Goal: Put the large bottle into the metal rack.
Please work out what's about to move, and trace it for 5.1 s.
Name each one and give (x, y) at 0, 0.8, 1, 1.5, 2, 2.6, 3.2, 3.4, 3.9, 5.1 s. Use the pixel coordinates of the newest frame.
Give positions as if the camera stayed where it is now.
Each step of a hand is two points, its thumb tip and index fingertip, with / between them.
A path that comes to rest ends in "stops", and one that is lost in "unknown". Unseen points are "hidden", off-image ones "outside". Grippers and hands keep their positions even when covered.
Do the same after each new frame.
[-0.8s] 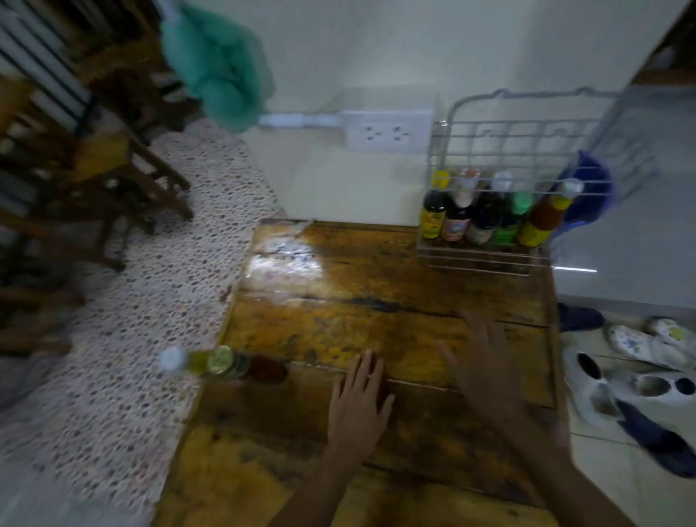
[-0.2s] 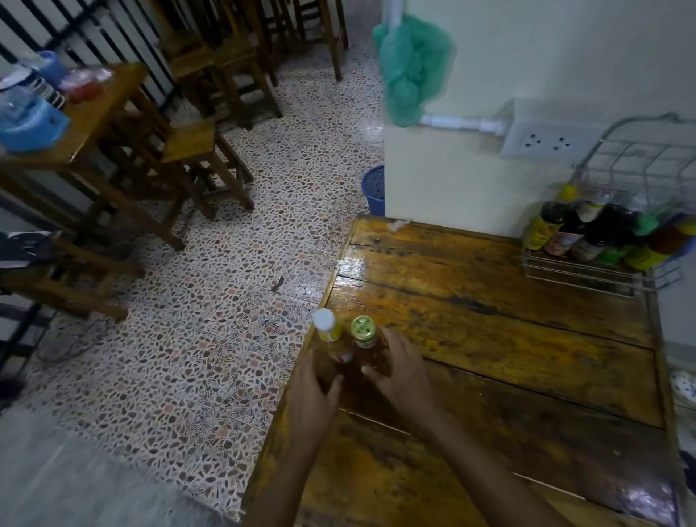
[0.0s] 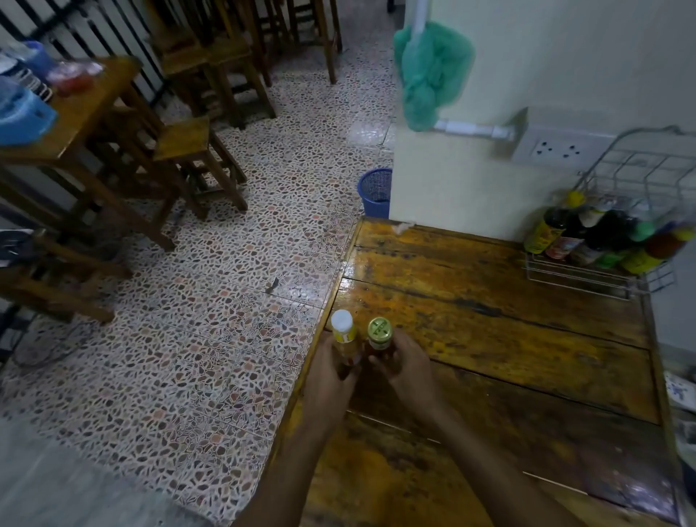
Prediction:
red sauce bottle with gold cap: (381, 350) (493, 264) (668, 114) outside (644, 127) (652, 142) stops
yellow-labelled bottle with white cap: (347, 344) (347, 344) (347, 344) (347, 344) (347, 344) (347, 344) (347, 344) (347, 344) (405, 339) outside
left hand: (361, 364)/(345, 335) (512, 310)/(494, 268) (659, 198)/(634, 111) outside/(674, 104) (632, 161)/(610, 128) (644, 170)/(611, 130) (357, 398)/(346, 387) (350, 362)/(340, 325) (417, 361)/(400, 333) outside
right hand: (372, 358)/(380, 333) (495, 277)/(516, 238) (670, 132)/outside outside (645, 142)/(662, 118) (655, 155)/(694, 133) (357, 357)/(372, 301) (337, 352)/(344, 314) (392, 335)/(406, 315) outside

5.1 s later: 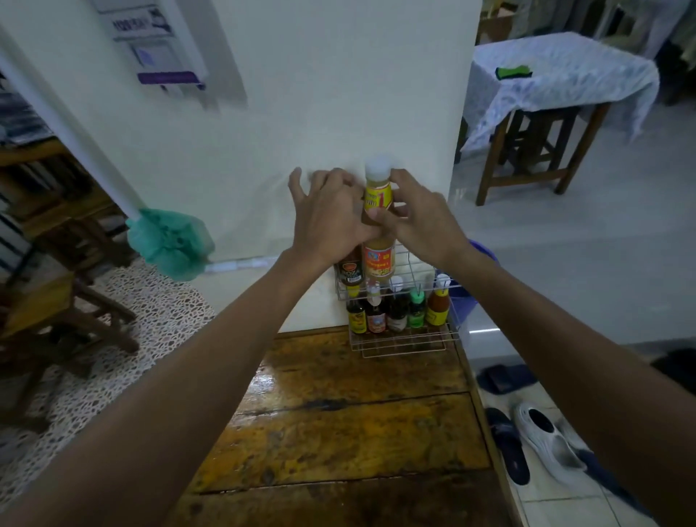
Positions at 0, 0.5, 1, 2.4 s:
left hand: (387, 222)/(362, 207) (379, 223)/(362, 210) (377, 223)/(356, 195) (379, 247)/(342, 196)
right hand: (373, 210)/(376, 179) (375, 218)/(375, 188) (373, 221)/(376, 191) (386, 242)/(394, 208)

